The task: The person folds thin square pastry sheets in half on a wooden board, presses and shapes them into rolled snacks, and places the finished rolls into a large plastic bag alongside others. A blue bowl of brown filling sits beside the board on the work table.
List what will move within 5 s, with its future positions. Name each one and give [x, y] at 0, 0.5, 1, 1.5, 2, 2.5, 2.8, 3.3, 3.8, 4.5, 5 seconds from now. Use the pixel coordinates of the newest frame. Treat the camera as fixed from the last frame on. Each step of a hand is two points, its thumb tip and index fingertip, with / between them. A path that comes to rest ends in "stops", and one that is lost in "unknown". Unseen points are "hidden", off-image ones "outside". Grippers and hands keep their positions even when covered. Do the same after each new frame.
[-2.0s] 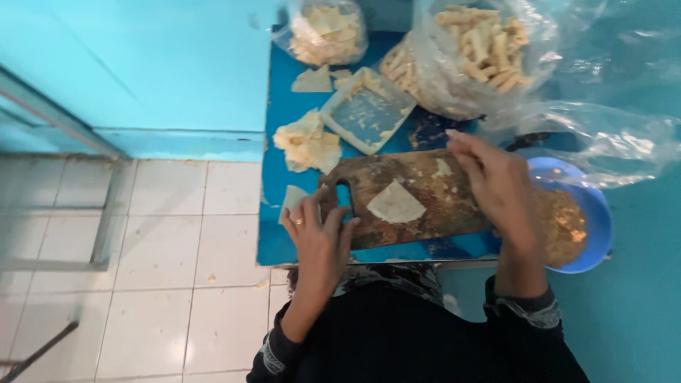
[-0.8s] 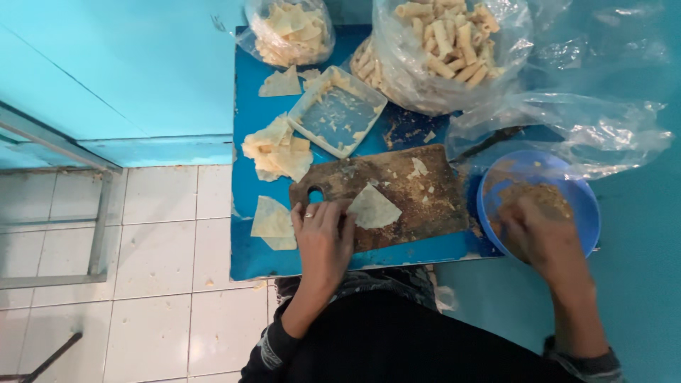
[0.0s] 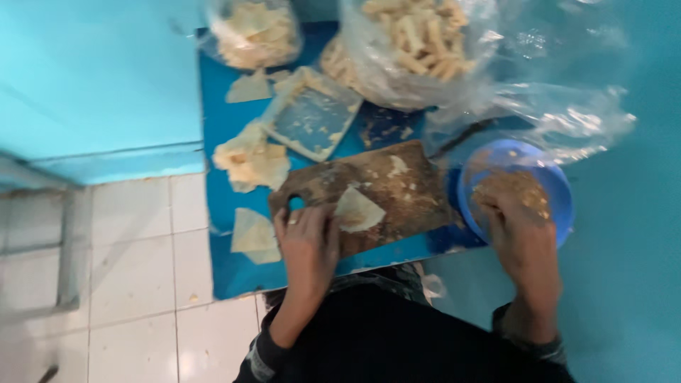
thin pastry sheet (rolled snack wrapper): [359, 211] [359, 211] [359, 211] [358, 209] [356, 207] [351, 205] [350, 204] [349, 197] [350, 196] [351, 193] [352, 190]
left hand: [334, 219]/[331, 210] [333, 219]/[330, 212] [322, 222]/[330, 209] [343, 214]/[342, 202] [345, 217]/[343, 210] [342, 225]/[342, 214] [339, 227]/[339, 214] [344, 210]/[337, 207] [340, 208]/[337, 203] [341, 206]/[338, 202] [340, 199]/[337, 196]
right hand: [485, 208]/[487, 194] [501, 222]/[496, 207] [372, 220]/[377, 209] [376, 214]/[385, 208] [375, 215]/[377, 204] [365, 214]/[367, 197] [365, 222]/[361, 209] [357, 211]/[364, 203] [359, 207]/[364, 200] [357, 207]/[359, 199] [356, 201]/[357, 186]

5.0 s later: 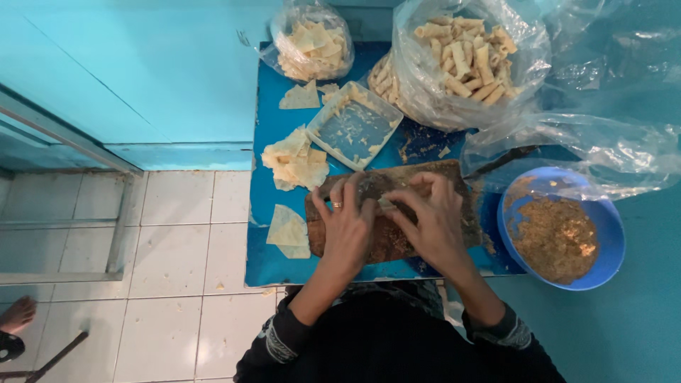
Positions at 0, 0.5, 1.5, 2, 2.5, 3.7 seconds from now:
thin pastry sheet (rolled snack wrapper): [385, 203] [383, 201] [455, 92] hidden hidden hidden
left hand: [372, 210]/[370, 207] [367, 211]/[371, 204] [337, 221]/[337, 205] [314, 222]/[309, 211] [295, 223]/[292, 216] [292, 212]/[286, 202]
right hand: [388, 214]/[391, 199] [385, 209]/[385, 199] [471, 110]/[472, 91] [486, 87]/[493, 61] [458, 220]/[453, 201] [326, 20]/[329, 15]

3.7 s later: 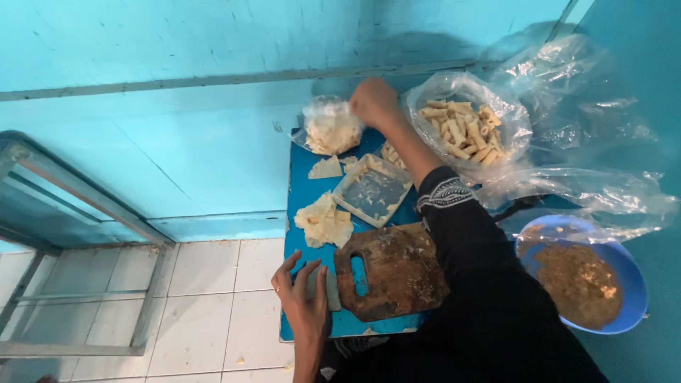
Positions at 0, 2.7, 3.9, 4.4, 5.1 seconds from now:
left hand: [322, 273]/[317, 263] [300, 278]/[296, 268] [327, 226]/[321, 221] [320, 234]/[312, 227] [300, 228]/[294, 226]
right hand: [347, 113]/[349, 109] outside [450, 285]/[456, 270] [435, 292]/[436, 272] [437, 294]/[436, 284]

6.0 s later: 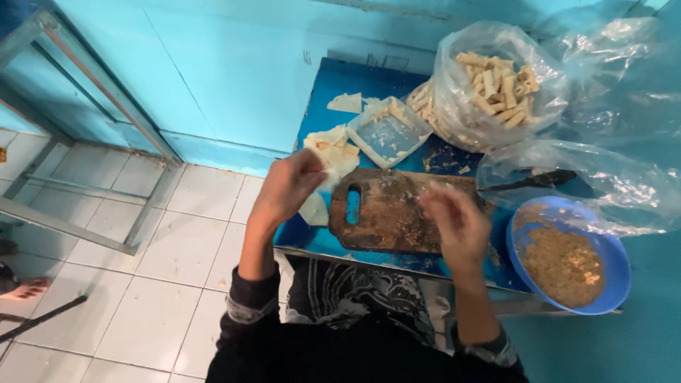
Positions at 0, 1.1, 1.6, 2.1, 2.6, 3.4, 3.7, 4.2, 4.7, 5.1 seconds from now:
thin pastry sheet: [314, 207] [384, 214] [382, 213] [388, 216] stops
left hand: [324, 179]/[317, 172] [373, 218]/[380, 181] [369, 229]/[367, 222] [375, 231]/[374, 223] [372, 234]/[372, 225] [366, 224]/[358, 216] [370, 223]/[363, 216] [365, 221]/[358, 216] [368, 220]/[364, 217] [363, 223]/[357, 220]
right hand: [431, 203]/[432, 186] [394, 207]/[395, 183] [396, 168]/[393, 162] [397, 183]/[395, 170] [417, 226]/[395, 211] [521, 275]/[514, 240] [522, 256]/[532, 235] [397, 225]/[391, 211] [408, 225]/[409, 218] [548, 241]/[551, 223]

